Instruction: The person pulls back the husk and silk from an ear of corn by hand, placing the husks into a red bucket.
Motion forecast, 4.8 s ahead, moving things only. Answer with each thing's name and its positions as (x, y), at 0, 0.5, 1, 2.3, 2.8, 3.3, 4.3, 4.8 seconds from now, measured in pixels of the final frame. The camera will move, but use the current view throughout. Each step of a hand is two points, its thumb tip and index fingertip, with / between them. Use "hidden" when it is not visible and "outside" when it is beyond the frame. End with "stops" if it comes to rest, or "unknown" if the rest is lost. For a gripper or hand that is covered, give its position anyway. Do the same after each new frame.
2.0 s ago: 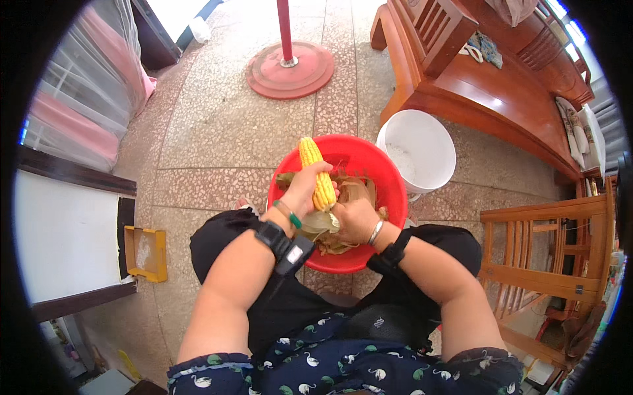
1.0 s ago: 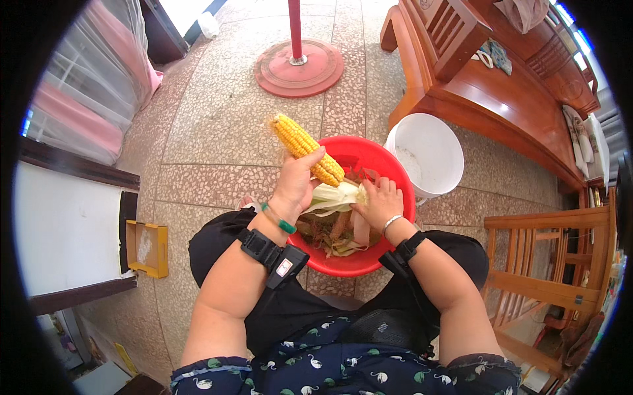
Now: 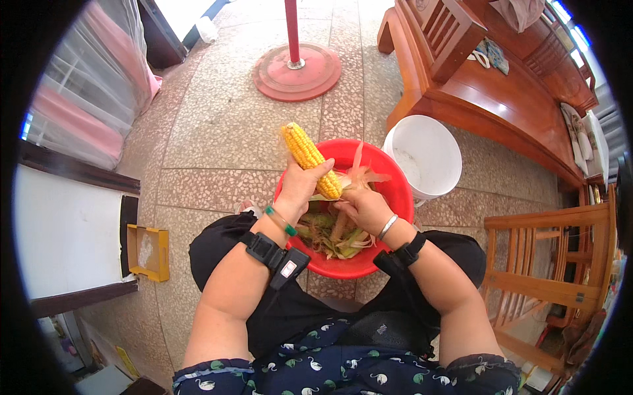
yellow ear of corn: (312, 162) (343, 182) (351, 211) (350, 214) (341, 216) (333, 197) stops
left hand: (331, 161)/(314, 150) (355, 199)/(336, 168) (346, 229)/(341, 200) (340, 192)/(358, 215) (336, 196)/(350, 222) (320, 182)/(340, 200) stops
right hand: (337, 206)/(341, 194) (366, 185)/(367, 167) (363, 183)/(358, 189) (368, 182)/(357, 168) (369, 180)/(364, 177) (347, 231)/(346, 234) (365, 182)/(354, 194) (346, 220)/(348, 224)

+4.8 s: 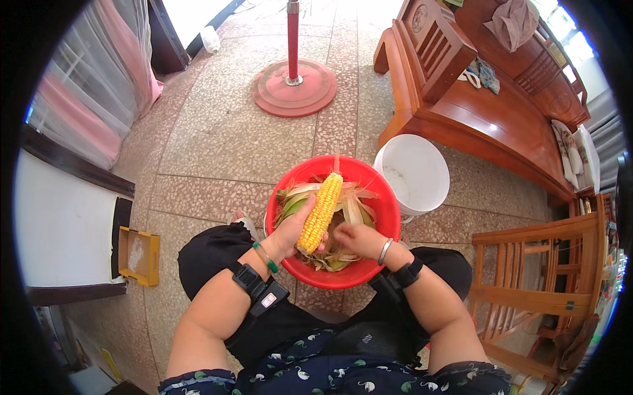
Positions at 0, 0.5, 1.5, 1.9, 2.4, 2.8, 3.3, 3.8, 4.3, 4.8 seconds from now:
right hand: (334, 232)/(337, 236) (335, 238)/(338, 247) (332, 244)/(335, 250) (330, 225)/(334, 231) (347, 212)/(355, 202) (344, 219)/(346, 221) (343, 214)/(345, 220) (338, 221)/(339, 230) (330, 227)/(328, 233) (327, 227)/(328, 230)

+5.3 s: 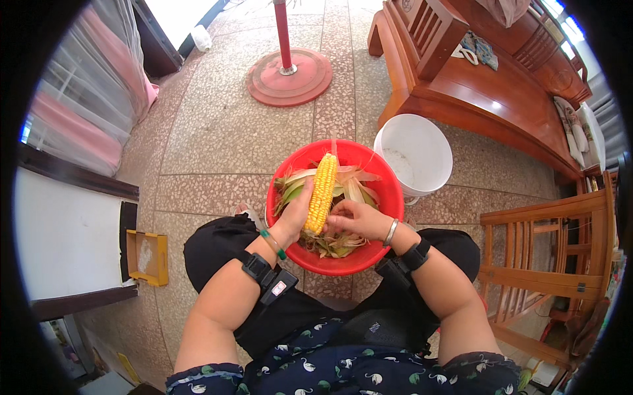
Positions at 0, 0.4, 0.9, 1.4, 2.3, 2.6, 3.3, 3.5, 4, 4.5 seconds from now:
yellow ear of corn: (321, 194) (320, 190) (318, 187) (314, 182) (344, 205) (333, 216) (332, 221) (328, 211) (328, 217) (324, 212)
left hand: (309, 180)/(330, 200) (310, 176)/(328, 191) (306, 173)/(326, 185) (298, 170)/(323, 179) (332, 221)/(332, 184) (345, 226)/(338, 191) (343, 230)/(346, 200) (337, 211)/(341, 194) (340, 221)/(338, 199) (335, 214)/(330, 194)
right hand: (332, 221)/(335, 215) (336, 244)/(338, 242) (333, 242)/(334, 237) (325, 246)/(328, 242) (343, 195)/(349, 184) (344, 194)/(346, 191) (353, 182)/(349, 179) (356, 185)/(354, 187) (346, 188)/(347, 175) (342, 196)/(347, 201)

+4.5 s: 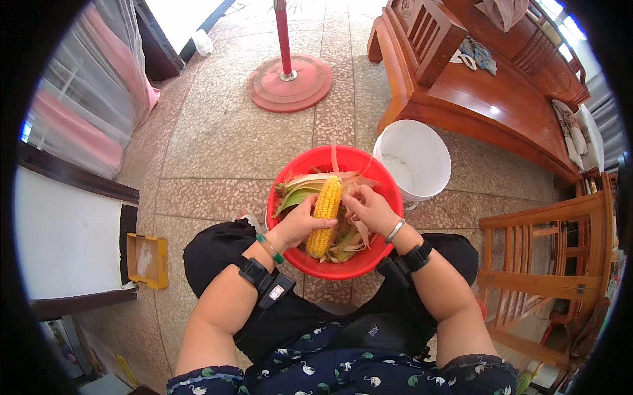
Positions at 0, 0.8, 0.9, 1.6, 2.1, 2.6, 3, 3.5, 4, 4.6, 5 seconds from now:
left hand: (335, 219)/(331, 199) (335, 223)/(342, 205) (331, 216)/(340, 200) (319, 191)/(329, 194) (320, 196)/(336, 201) (323, 201)/(338, 206) (317, 191)/(336, 199) (318, 192)/(335, 199) (320, 189)/(332, 198) (320, 189)/(335, 202) (314, 186)/(332, 199)
right hand: (342, 201)/(347, 206) (356, 182)/(354, 191) (366, 177)/(363, 187) (345, 210)/(344, 217) (344, 202)/(345, 204) (351, 188)/(351, 187) (353, 182)/(350, 185) (346, 194)/(345, 193) (346, 194)/(344, 198) (349, 184)/(348, 190) (340, 211)/(341, 214)

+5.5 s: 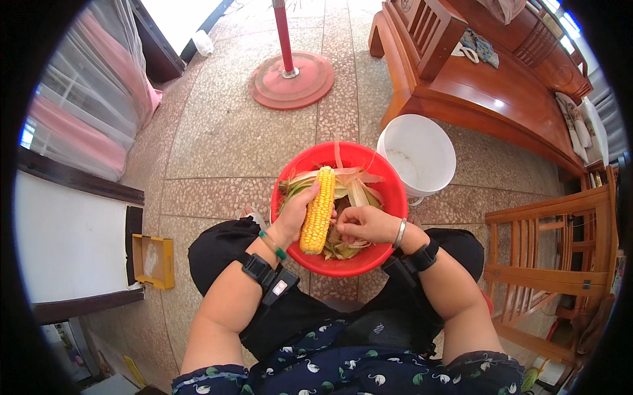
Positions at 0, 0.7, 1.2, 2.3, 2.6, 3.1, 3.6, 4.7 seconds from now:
left hand: (315, 183)/(333, 192) (322, 183)/(326, 181) (332, 191)/(326, 181) (327, 187)/(329, 185) (326, 188)/(330, 184) (323, 186)/(331, 189) (320, 184)/(330, 188) (315, 185)/(329, 192)
right hand: (338, 226)/(341, 234) (329, 231)/(335, 229) (337, 212)/(340, 212) (343, 203)/(344, 206) (339, 212)/(343, 215) (332, 217)/(333, 226) (333, 218)/(334, 223) (345, 224)/(345, 221)

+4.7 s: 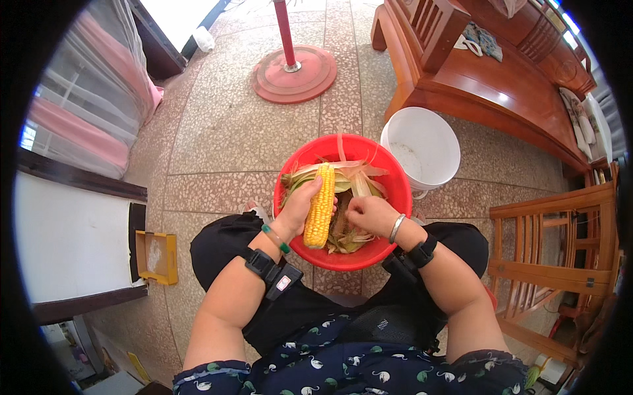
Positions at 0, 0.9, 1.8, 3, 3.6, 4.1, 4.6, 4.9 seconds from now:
left hand: (318, 178)/(332, 185) (328, 179)/(343, 187) (318, 174)/(336, 187) (319, 174)/(330, 177) (328, 178)/(324, 171) unknown
right hand: (348, 217)/(348, 215) (345, 186)/(345, 193) (349, 183)/(349, 194) (335, 231)/(337, 233) (334, 221)/(341, 224) (335, 216)/(338, 218) (339, 228)/(343, 222) (336, 207)/(339, 209)

